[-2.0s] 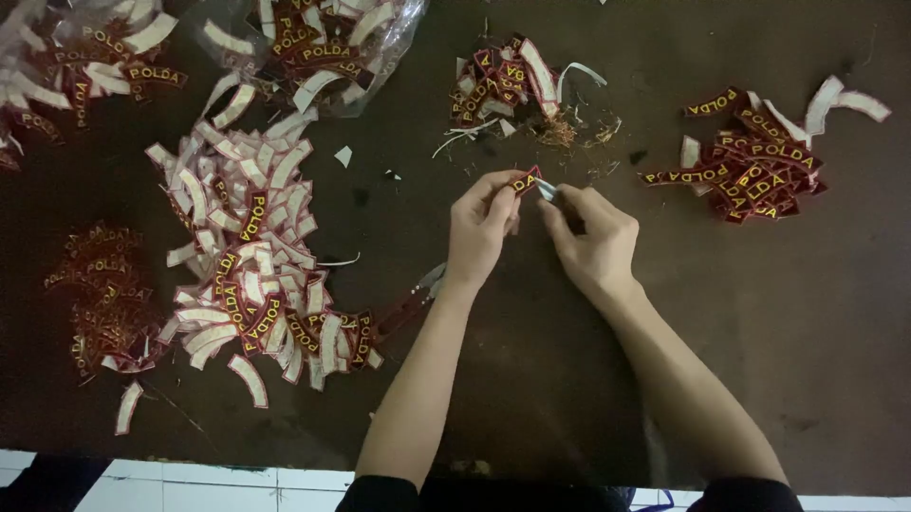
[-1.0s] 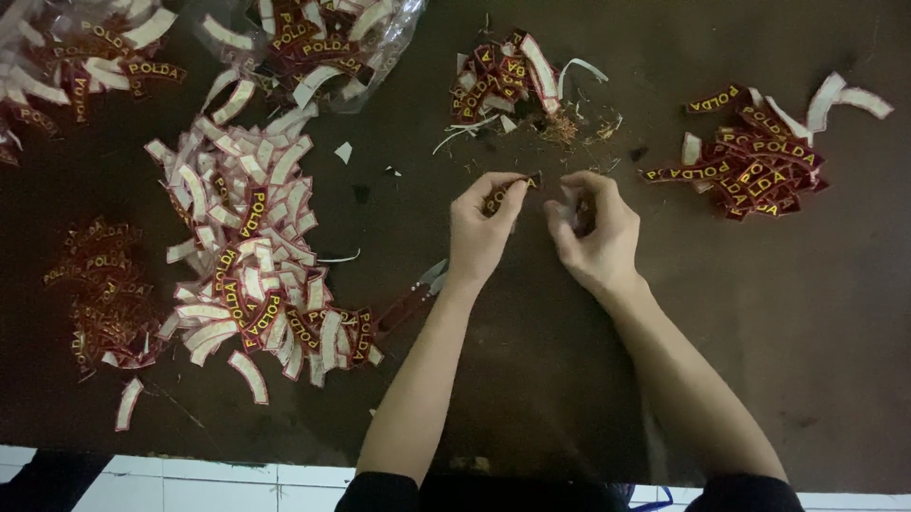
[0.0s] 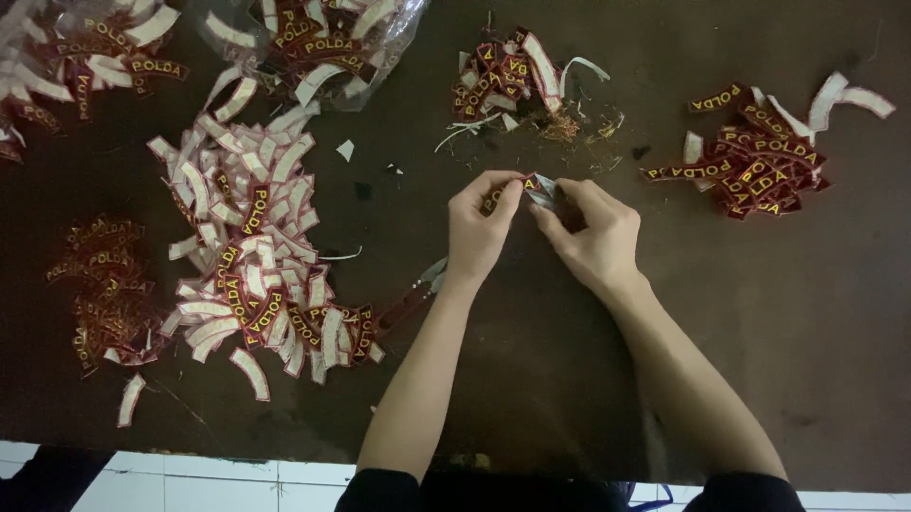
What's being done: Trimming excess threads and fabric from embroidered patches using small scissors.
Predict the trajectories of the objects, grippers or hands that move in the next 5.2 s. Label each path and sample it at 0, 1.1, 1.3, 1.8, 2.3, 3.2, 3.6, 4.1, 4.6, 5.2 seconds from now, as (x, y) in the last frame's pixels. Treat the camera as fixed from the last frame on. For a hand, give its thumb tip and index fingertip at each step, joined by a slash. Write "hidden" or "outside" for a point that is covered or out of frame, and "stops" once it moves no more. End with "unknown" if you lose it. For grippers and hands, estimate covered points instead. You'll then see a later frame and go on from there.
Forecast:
maroon POLDA patch with white backing: (510, 191) (531, 196) (544, 196) (484, 199) (539, 173) (549, 164) (557, 174) (565, 174) (540, 158) (544, 162)
small dark-handled thread snips: (555, 201) (590, 206) (607, 191) (525, 167) (601, 155) (618, 198) (583, 203) (592, 193) (558, 192) (559, 192)
left hand: (517, 182)/(525, 182) (535, 188)/(542, 193) (478, 165)/(499, 160) (395, 201)/(407, 148) (539, 189)/(537, 176) (515, 177)/(528, 179) (534, 192)/(538, 196) (539, 192)/(543, 195) (517, 178)/(520, 174) (520, 177)/(524, 177)
right hand: (535, 206)/(553, 184) (564, 193)/(562, 193) (574, 183)/(568, 188) (485, 165)/(475, 197) (572, 162)/(564, 188) (590, 180)/(593, 170) (557, 198)/(557, 203) (557, 195)/(555, 200) (544, 199)/(568, 177) (542, 200)/(566, 181)

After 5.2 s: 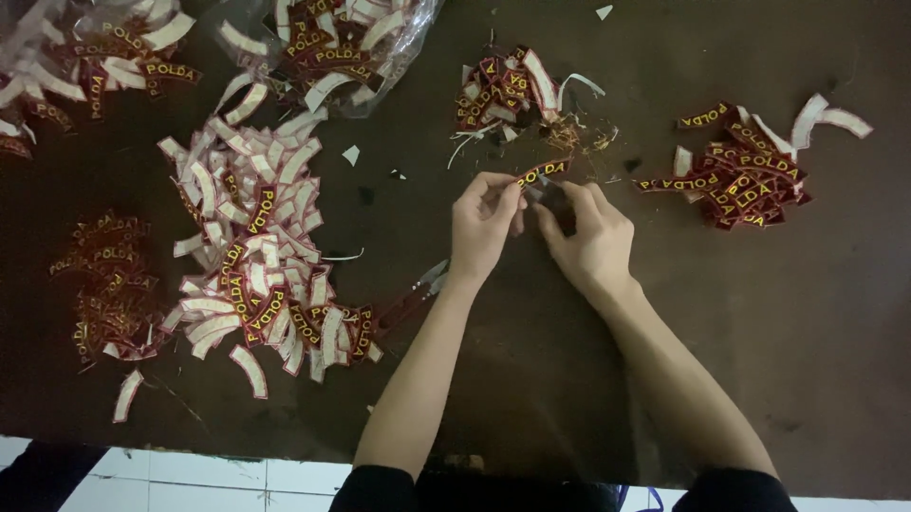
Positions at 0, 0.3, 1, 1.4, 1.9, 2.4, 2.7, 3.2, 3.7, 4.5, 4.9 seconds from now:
left hand: (518, 184)/(522, 184) (524, 190)/(531, 192) (516, 182)/(522, 203) (514, 182)/(524, 190) (518, 190)/(525, 186) (517, 189)/(523, 187) (519, 188)/(524, 188) (526, 195)/(529, 192) (521, 195)/(525, 191) (518, 191)/(528, 192) (518, 189)/(525, 185)

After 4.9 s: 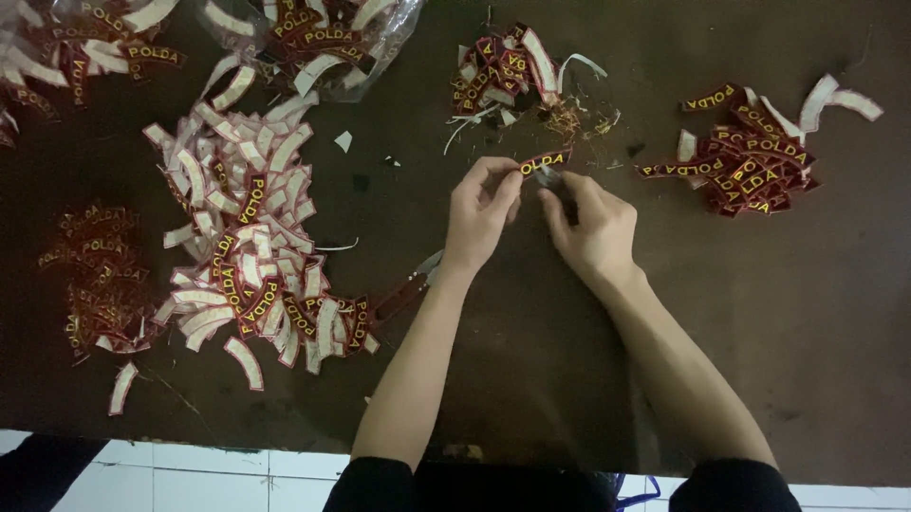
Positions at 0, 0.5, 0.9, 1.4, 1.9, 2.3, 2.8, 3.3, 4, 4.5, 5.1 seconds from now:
maroon POLDA patch with white backing: (541, 162) (533, 165) (533, 166) (531, 168) (530, 170) (533, 170) (532, 169) (538, 171) (532, 186) (522, 172) (523, 170)
small dark-handled thread snips: (557, 188) (554, 188) (552, 193) (552, 192) (550, 193) (549, 194) (551, 194) (552, 194) (579, 198) (558, 188) (552, 191)
left hand: (517, 176)/(524, 172) (514, 176)/(524, 170) (520, 178)/(524, 176) (516, 176)/(522, 176) (520, 178)/(524, 179) (519, 177)/(526, 179) (517, 178)/(526, 178) (519, 179)/(527, 178) (536, 189)/(537, 189) (520, 176)/(528, 176) (518, 174)/(525, 179)
right hand: (546, 192)/(563, 178) (543, 193)/(560, 179) (539, 197)/(557, 184) (536, 197)/(559, 182) (536, 201)/(556, 187) (539, 195)/(549, 192) (539, 196)/(550, 189) (543, 195)/(553, 187) stops

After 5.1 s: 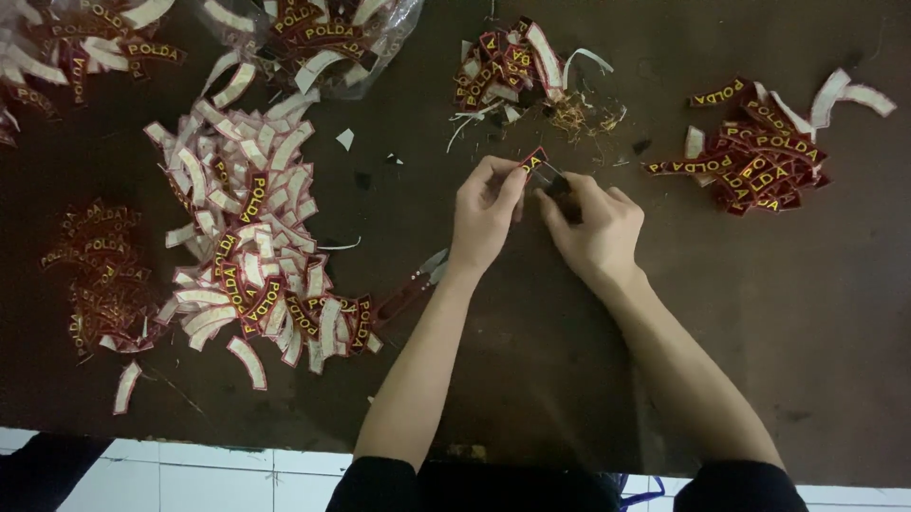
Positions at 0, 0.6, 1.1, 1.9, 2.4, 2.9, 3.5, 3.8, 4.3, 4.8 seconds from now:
maroon POLDA patch with white backing: (527, 168) (524, 170) (526, 169) (529, 170) (527, 169) (528, 170) (536, 178) (535, 175) (564, 168) (552, 169)
small dark-handled thread snips: (557, 189) (558, 194) (556, 191) (556, 191) (558, 192) (558, 193) (592, 193) (601, 183) (625, 168) (608, 175)
right hand: (543, 195)/(560, 181) (542, 199)/(556, 181) (540, 197)/(557, 181) (543, 195)/(557, 182) (543, 199)/(557, 182) (545, 195)/(554, 186) (562, 183)/(563, 183) (573, 178)/(571, 170) (590, 165)/(582, 177) (578, 169)/(574, 195)

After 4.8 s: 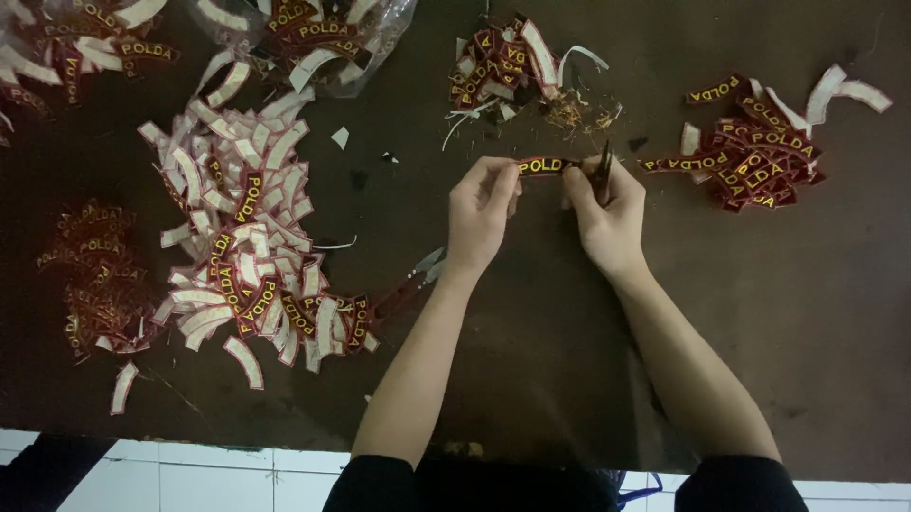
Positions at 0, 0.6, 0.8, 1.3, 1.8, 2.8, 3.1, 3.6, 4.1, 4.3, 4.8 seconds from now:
maroon POLDA patch with white backing: (548, 166) (545, 166) (545, 164) (663, 148) (816, 126) stops
small dark-handled thread snips: (604, 172) (603, 173) (599, 175) (751, 214) (572, 197) (587, 204) (587, 201) (550, 198) stops
maroon POLDA patch with white backing: hidden hidden hidden hidden hidden (532, 188) (535, 188) (533, 166) (536, 163) (546, 169) (539, 167)
left hand: (516, 169)/(526, 173) (532, 180)/(528, 183) (525, 176)/(530, 185) (517, 201)/(527, 201) (309, 153)/(287, 133) (516, 190)/(514, 187) (517, 181)/(519, 188) (499, 169)/(513, 168) (506, 172)/(520, 167) (511, 173)/(524, 175) (503, 172)/(519, 171)
right hand: (573, 167)/(570, 192) (570, 169)/(565, 182) (570, 170)/(567, 180) (765, 186)/(792, 152) (567, 204)/(565, 176) (560, 196)/(559, 192) (562, 190)/(564, 185) (533, 205)/(553, 183) (537, 201)/(559, 194) (533, 200)/(560, 194) (529, 208)/(552, 191)

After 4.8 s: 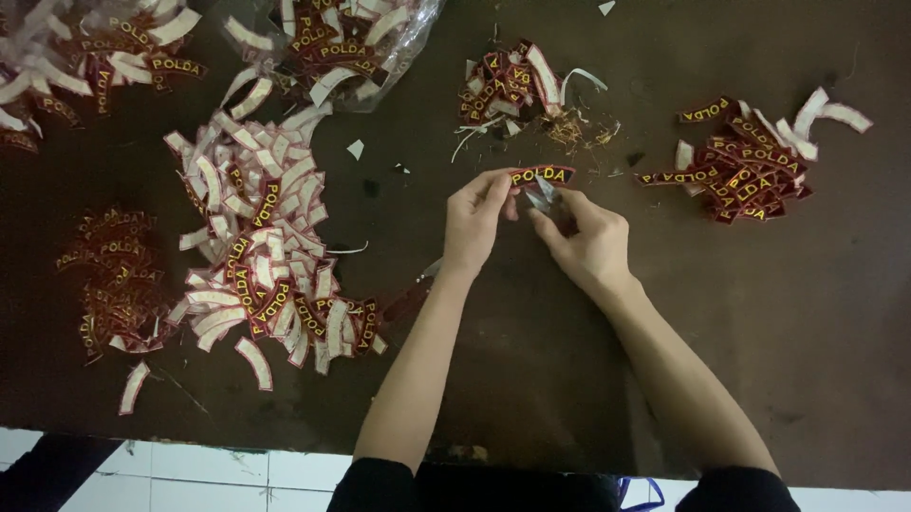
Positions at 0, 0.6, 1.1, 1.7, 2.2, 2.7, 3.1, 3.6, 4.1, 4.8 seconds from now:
small dark-handled thread snips: (551, 202) (545, 205) (548, 205) (553, 204) (552, 201) (574, 206) (613, 173) (587, 190) (545, 200) (552, 199)
maroon POLDA patch with white backing: (541, 175) (546, 174) (546, 173) (544, 173) (555, 180) (561, 183) (486, 149) (543, 182) (527, 169) (524, 168)
left hand: (508, 179)/(522, 179) (515, 184)/(528, 176) (514, 183)/(527, 174) (519, 184)/(526, 179) (529, 191)/(535, 189) (530, 192)/(537, 186) (468, 173)/(473, 168) (521, 186)/(531, 184) (503, 178)/(518, 172) (501, 177)/(513, 175)
right hand: (531, 214)/(553, 200) (532, 215)/(547, 203) (538, 211)/(551, 203) (538, 207)/(553, 201) (543, 209)/(554, 209) (544, 205)/(568, 215) (594, 163)/(577, 144) (556, 189)/(571, 164) (531, 213)/(553, 191) (534, 206)/(556, 197)

